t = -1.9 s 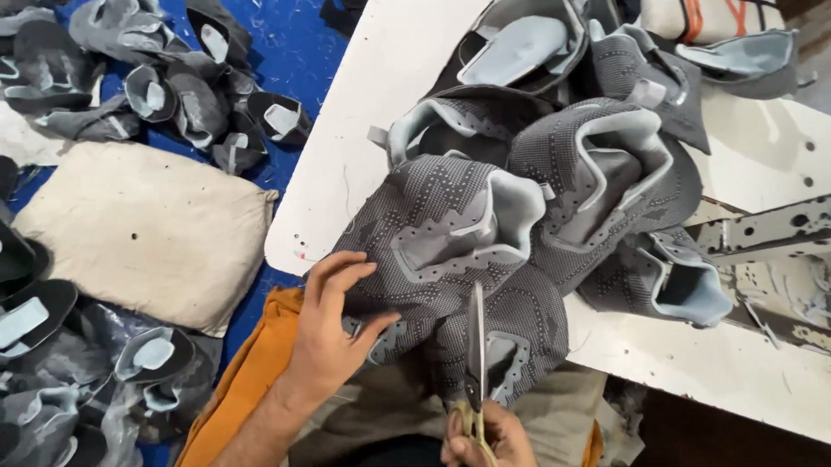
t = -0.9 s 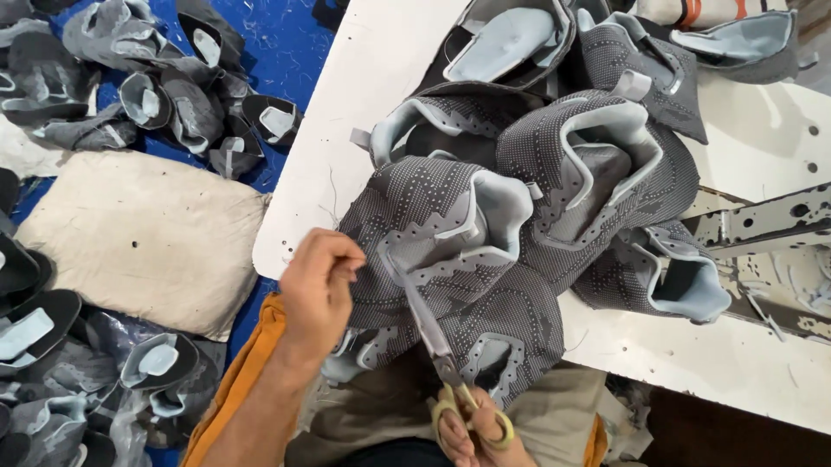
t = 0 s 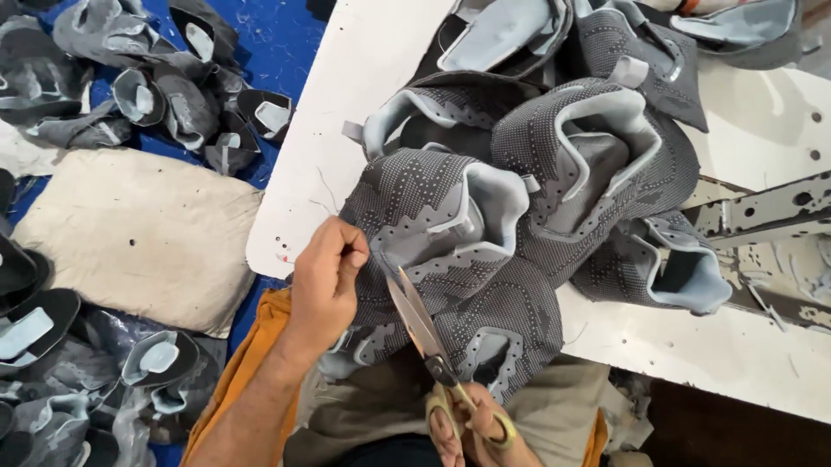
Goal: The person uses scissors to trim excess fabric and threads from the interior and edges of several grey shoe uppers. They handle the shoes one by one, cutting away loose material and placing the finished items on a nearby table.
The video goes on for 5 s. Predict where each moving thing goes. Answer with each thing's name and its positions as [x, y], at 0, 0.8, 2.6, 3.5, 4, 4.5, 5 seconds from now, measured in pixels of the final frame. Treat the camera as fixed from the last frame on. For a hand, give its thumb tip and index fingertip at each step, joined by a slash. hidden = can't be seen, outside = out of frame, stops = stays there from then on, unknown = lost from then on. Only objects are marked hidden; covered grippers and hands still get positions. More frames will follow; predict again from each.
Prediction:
scissors with brass handles: [439, 367] [433, 346] [477, 385] [445, 363] [449, 367] [453, 377] [466, 360]
grey knit shoe upper: [428, 231] [427, 228] [412, 239] [412, 240] [413, 241] [412, 246] [414, 238]
left hand: [353, 249]/[354, 250] [359, 248]/[357, 243] [411, 339]/[402, 317] [369, 270]/[372, 266] [370, 267]/[366, 265] [272, 243]/[261, 236] [399, 240]/[412, 219]
right hand: [497, 406]/[449, 429] [487, 387]/[446, 407] [480, 457]/[469, 442] [492, 395]/[468, 425] [503, 412]/[471, 432] [490, 425]/[462, 436] [498, 396]/[473, 427]

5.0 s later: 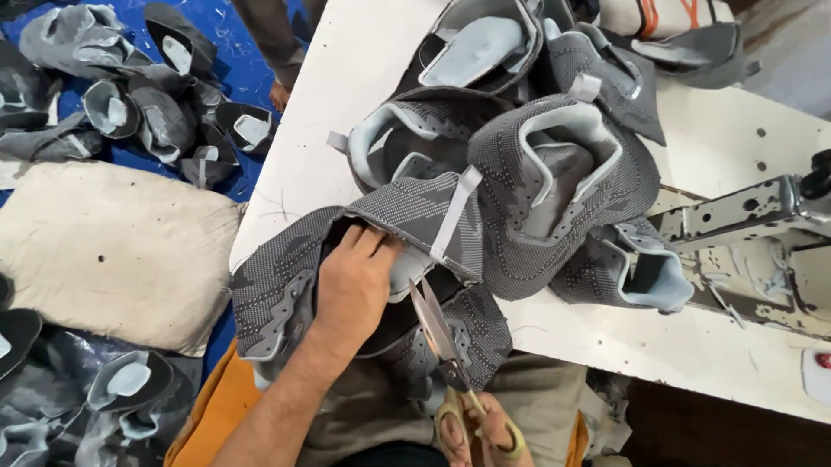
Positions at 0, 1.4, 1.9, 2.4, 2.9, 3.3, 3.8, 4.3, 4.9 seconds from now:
scissors with brass handles: [454, 372] [467, 365] [467, 343] [467, 330] [481, 374] [477, 384] [465, 384] [480, 395] [480, 360]
grey knit shoe upper: [403, 253] [404, 255] [398, 257] [400, 259] [399, 264] [399, 264] [400, 269] [405, 274] [431, 263]
left hand: [388, 255]/[400, 235] [403, 247]/[399, 233] [410, 255]/[395, 237] [405, 252]/[394, 240] [207, 261]/[249, 270] [398, 306]/[393, 305] [374, 339]/[356, 316] [398, 312]/[364, 266] [405, 278]/[412, 244]
right hand: [486, 406]/[463, 438] [482, 410]/[469, 426] [496, 378]/[475, 397] [488, 363]/[480, 383] [520, 415]/[483, 433] [512, 435]/[469, 442] [499, 431]/[466, 443] [502, 450]/[464, 451] [481, 424]/[462, 412]

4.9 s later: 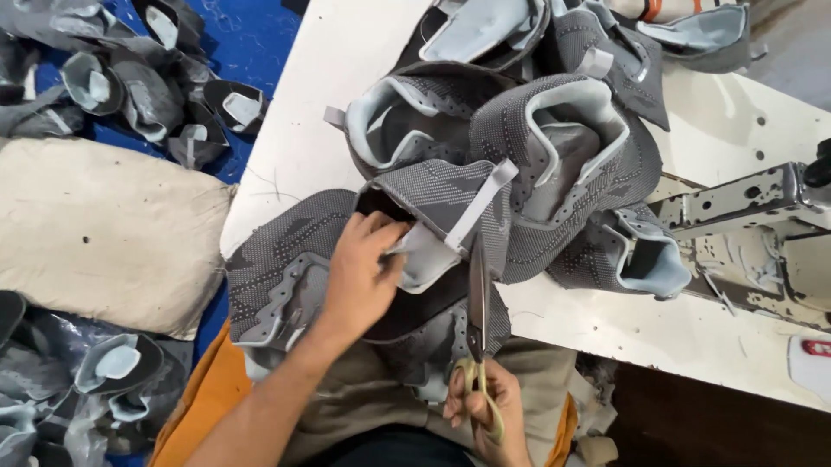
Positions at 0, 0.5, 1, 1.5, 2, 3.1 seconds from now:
scissors with brass handles: [475, 340] [495, 290] [503, 221] [471, 371] [450, 395] [442, 401]
left hand: [399, 257]/[407, 223] [399, 250]/[417, 224] [339, 308]/[373, 293] [389, 345]/[373, 288] [388, 295]/[381, 289] [378, 312]/[372, 306]
right hand: [476, 402]/[456, 391] [457, 301]/[507, 298] [476, 256]/[519, 270] [483, 434]/[469, 423] [500, 448]/[462, 461] [495, 451]/outside

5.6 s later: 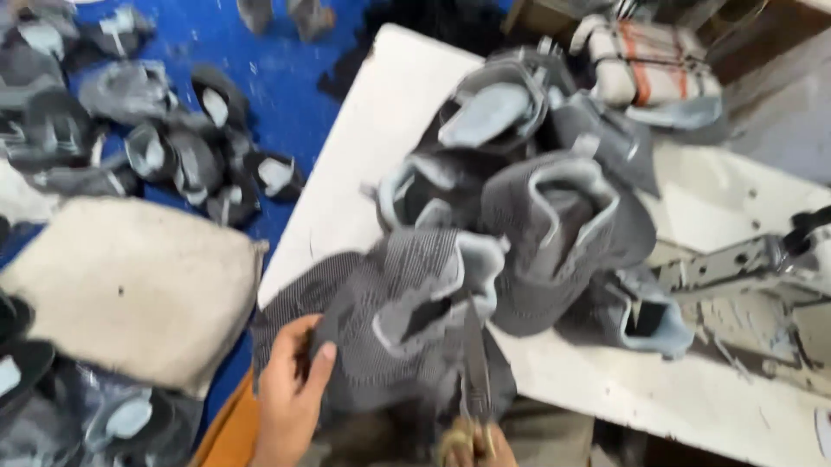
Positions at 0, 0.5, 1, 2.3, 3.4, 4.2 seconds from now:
scissors with brass handles: hidden hidden [437, 372] [518, 376] [480, 401] [552, 378]
grey knit shoe upper: [405, 318] [401, 316] [405, 320] [429, 354] [400, 326] [443, 343]
left hand: [329, 347]/[313, 318] [294, 298]/[286, 300] [358, 337]/[332, 310] [390, 361]/[368, 321] [348, 406]/[350, 387] [405, 380]/[404, 333]

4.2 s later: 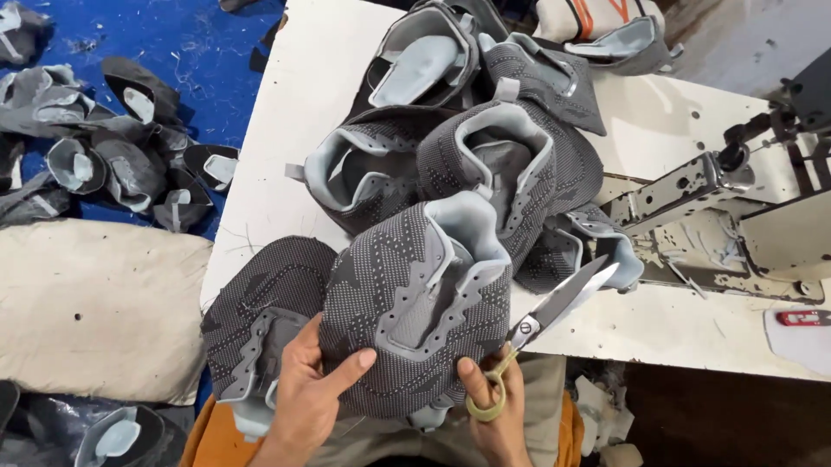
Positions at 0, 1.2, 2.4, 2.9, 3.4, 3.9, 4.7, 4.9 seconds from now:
scissors with brass handles: [526, 331] [409, 421] [523, 395] [465, 402] [471, 397] [448, 405] [432, 391] [422, 383]
grey knit shoe upper: [415, 309] [278, 333] [100, 417] stops
grey knit shoe upper: [260, 324] [260, 324] [385, 250] [393, 255] stops
left hand: [370, 353]/[366, 306] [224, 367]/[216, 354] [296, 288]/[340, 269] [408, 318]/[408, 284] [405, 300]/[407, 285] [373, 284]/[373, 281] [361, 294]/[353, 292] [366, 296]/[355, 291]
right hand: [472, 366]/[476, 338] [455, 447]/[435, 466] [497, 437]/[488, 437] [434, 450]/[441, 450] [509, 445]/[462, 460] [493, 449]/[453, 466] [481, 421]/[446, 451] [470, 413]/[438, 448]

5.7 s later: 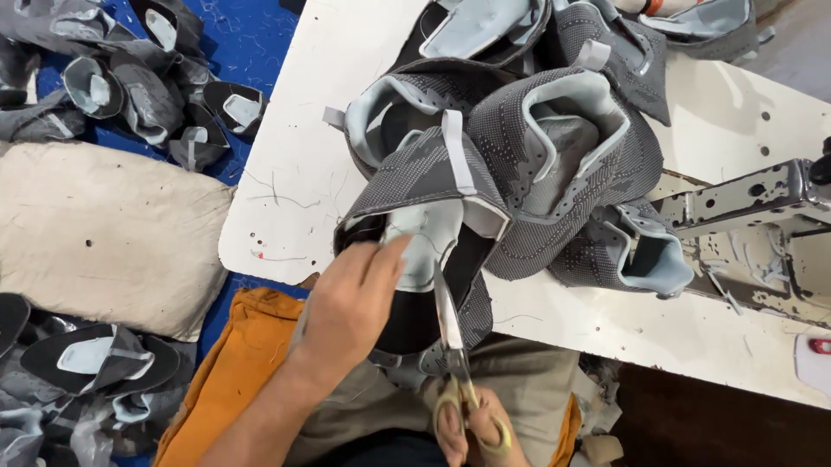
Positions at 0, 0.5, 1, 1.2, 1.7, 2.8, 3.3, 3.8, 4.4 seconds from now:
scissors with brass handles: [456, 361] [449, 364] [450, 320] [452, 331] [466, 356] [496, 352] [471, 315] [451, 319] [452, 352]
grey knit shoe upper: [422, 233] [419, 240] [420, 243] [421, 245] [418, 241] [447, 249] [421, 245] [414, 254] [415, 276]
left hand: [402, 263]/[399, 239] [403, 245]/[396, 233] [400, 245]/[391, 240] [400, 248]/[393, 240] [370, 250]/[366, 248] [444, 240]/[440, 226] [415, 234]/[404, 220] [402, 243]/[394, 235] [352, 303]/[339, 273]
right hand: [485, 419]/[456, 430] [477, 415]/[452, 426] [474, 362]/[455, 387] [490, 371]/[454, 390] [489, 408]/[464, 409] [510, 399]/[486, 413] [505, 346]/[481, 370] [496, 354]/[469, 385] [474, 398]/[451, 418]

